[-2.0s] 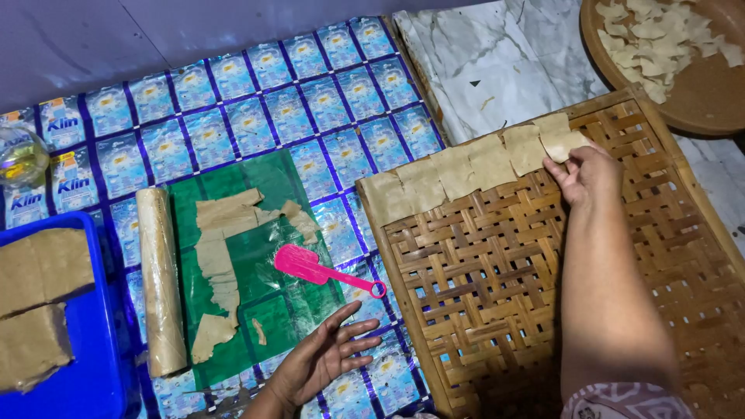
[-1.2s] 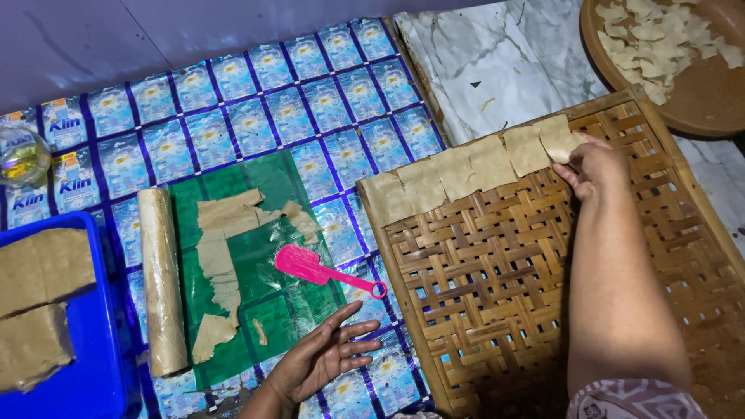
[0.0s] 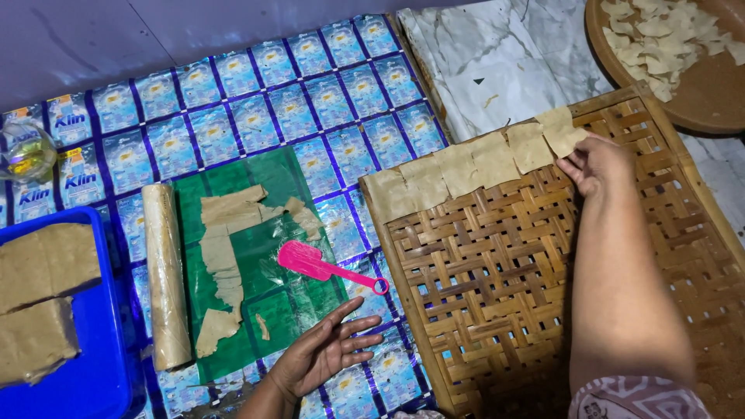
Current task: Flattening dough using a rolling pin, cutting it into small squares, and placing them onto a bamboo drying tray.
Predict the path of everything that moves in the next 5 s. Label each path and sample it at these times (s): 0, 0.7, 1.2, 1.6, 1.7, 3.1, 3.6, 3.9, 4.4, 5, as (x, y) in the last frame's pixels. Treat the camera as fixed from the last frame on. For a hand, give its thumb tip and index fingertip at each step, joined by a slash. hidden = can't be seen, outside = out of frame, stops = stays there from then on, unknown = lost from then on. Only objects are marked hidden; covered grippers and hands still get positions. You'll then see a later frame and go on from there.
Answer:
wooden rolling pin: (165, 277) (165, 277) (165, 277) (165, 277) (165, 277) (139, 280) (139, 281) (139, 280) (142, 280) (147, 278)
pink plastic spatula: (328, 269) (328, 269) (328, 269) (317, 269) (309, 270) (260, 340) (253, 243) (285, 233) (335, 262) (228, 328)
thin dough sheet: (229, 225) (229, 225) (229, 225) (229, 225) (229, 225) (229, 225) (230, 213) (235, 207) (246, 207) (246, 207)
left hand: (331, 320)/(361, 299) (328, 318)/(360, 298) (326, 317)/(357, 297) (313, 330)/(324, 312) (292, 326)/(293, 312) (193, 350)/(178, 321) (191, 355)/(179, 324) stops
right hand: (581, 140)/(581, 132) (579, 144)/(579, 136) (573, 158)/(583, 144) (342, 263)/(341, 247) (321, 278)/(321, 255) (302, 344)/(272, 318) (289, 247)/(268, 229) (299, 234)/(303, 236) (335, 271)/(337, 260) (261, 332)/(247, 310)

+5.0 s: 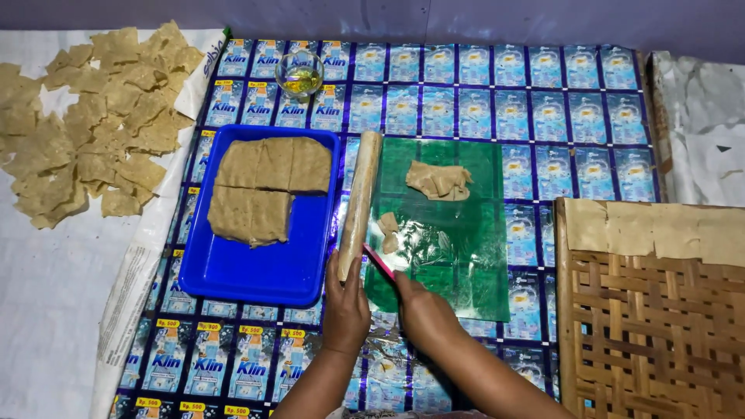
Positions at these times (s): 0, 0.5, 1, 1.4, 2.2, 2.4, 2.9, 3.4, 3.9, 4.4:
wooden rolling pin: (360, 207) (361, 208) (361, 206) (363, 203) (385, 194) (423, 195) (433, 202) stops
pink plastic spatula: (391, 275) (460, 209) (478, 172) (467, 197) (430, 264) (434, 278) stops
thin dough sheet: (438, 180) (434, 182) (433, 191) (431, 197) (433, 211) stops
left hand: (357, 286)/(356, 254) (365, 284)/(363, 257) (367, 259)/(343, 222) (369, 257)/(341, 218) (374, 253)/(350, 219) (385, 237)/(383, 200) (414, 206)/(413, 193) (402, 186)/(403, 166) (394, 189)/(396, 158) (390, 181)/(392, 147)
right hand: (411, 291)/(405, 267) (461, 217)/(463, 210) (484, 177)/(482, 175) (491, 205)/(468, 194) (460, 284)/(438, 250) (447, 271)/(454, 257) (461, 180)/(469, 188) (467, 181)/(473, 182) (461, 188)/(476, 154) (464, 178)/(493, 143)

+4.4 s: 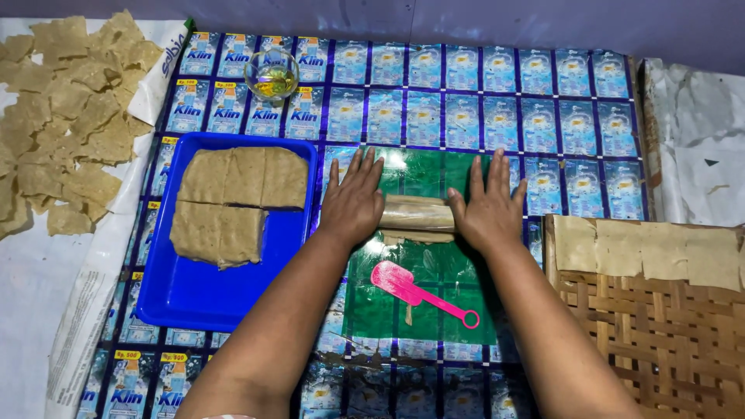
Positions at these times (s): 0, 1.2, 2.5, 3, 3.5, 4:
wooden rolling pin: (418, 214) (420, 207) (422, 222) (423, 248) (426, 271) (423, 223)
left hand: (377, 192)/(379, 158) (380, 175)/(376, 141) (379, 212)/(381, 186) (386, 254)/(386, 221) (386, 290)/(385, 251) (394, 193)/(386, 161)
right hand: (451, 189)/(481, 155) (450, 173)/(476, 139) (462, 213)/(472, 193) (454, 248)/(472, 214) (455, 292)/(480, 252) (463, 194)/(479, 167)

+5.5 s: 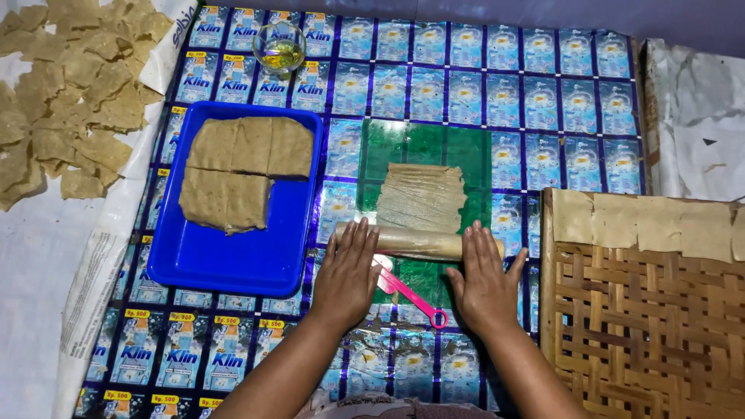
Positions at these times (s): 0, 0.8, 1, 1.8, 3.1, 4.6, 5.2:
wooden rolling pin: (418, 243) (426, 185) (423, 198) (430, 252) (347, 223) stops
pink plastic spatula: (399, 287) (399, 287) (399, 287) (399, 287) (452, 307) (451, 263) (450, 228)
left hand: (379, 265)/(372, 226) (391, 148)/(379, 108) (390, 175)/(380, 137) (398, 263)/(397, 228) (366, 287)/(363, 252) stops
right hand: (449, 269)/(470, 230) (459, 141)/(476, 110) (456, 175)/(469, 143) (439, 296)/(446, 278) (451, 299)/(467, 290) (449, 254)/(464, 250) (451, 223)/(464, 218)

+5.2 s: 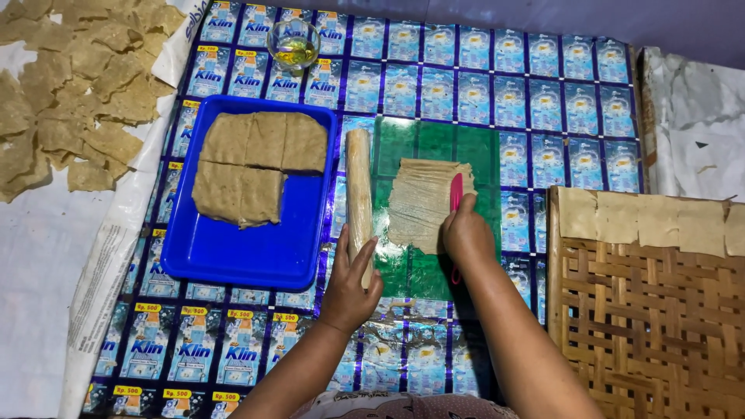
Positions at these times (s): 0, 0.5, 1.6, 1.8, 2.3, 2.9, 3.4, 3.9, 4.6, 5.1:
pink plastic spatula: (455, 215) (427, 272) (421, 244) (422, 233) (425, 205) (538, 186) (524, 179) (498, 177) (470, 181) (503, 228)
right hand: (454, 212)/(467, 206) (425, 268)/(438, 264) (418, 241)/(431, 235) (419, 229)/(432, 224) (423, 200)/(436, 193) (526, 185)/(524, 182) (516, 182)/(507, 178) (478, 185)/(482, 177) (446, 187)/(455, 180) (492, 236)/(489, 225)

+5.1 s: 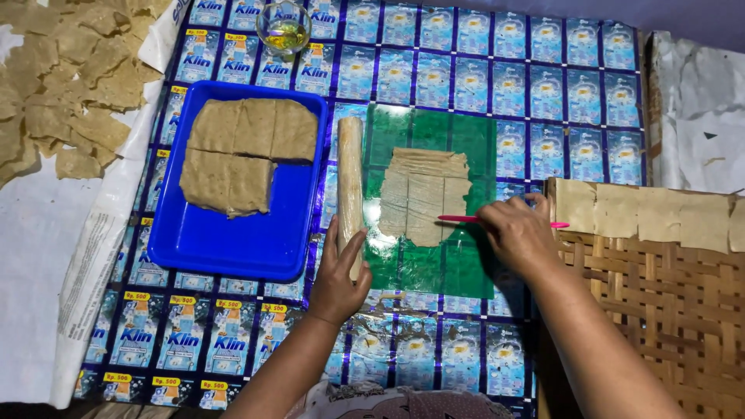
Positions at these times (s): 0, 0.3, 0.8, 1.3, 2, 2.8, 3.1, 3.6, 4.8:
pink plastic spatula: (496, 221) (494, 228) (490, 228) (456, 225) (461, 271) (461, 260) (474, 252) (441, 281) (490, 239)
thin dough square: hidden hidden hidden hidden (427, 202) (427, 202) (427, 202) (427, 202) (419, 187)
left hand: (364, 265)/(365, 229) (366, 263)/(367, 228) (366, 263)/(368, 228) (367, 263)/(368, 228) (367, 262)/(368, 228) (367, 263)/(369, 229) (366, 263)/(369, 229) (368, 260)/(364, 228) (409, 196)/(413, 174)
right hand: (485, 229)/(483, 218) (482, 236)/(478, 226) (475, 233)/(474, 226) (437, 230)/(444, 224) (457, 260)/(461, 263) (456, 258)/(465, 262) (469, 245)/(476, 253) (438, 295)/(423, 261) (482, 239)/(477, 224)

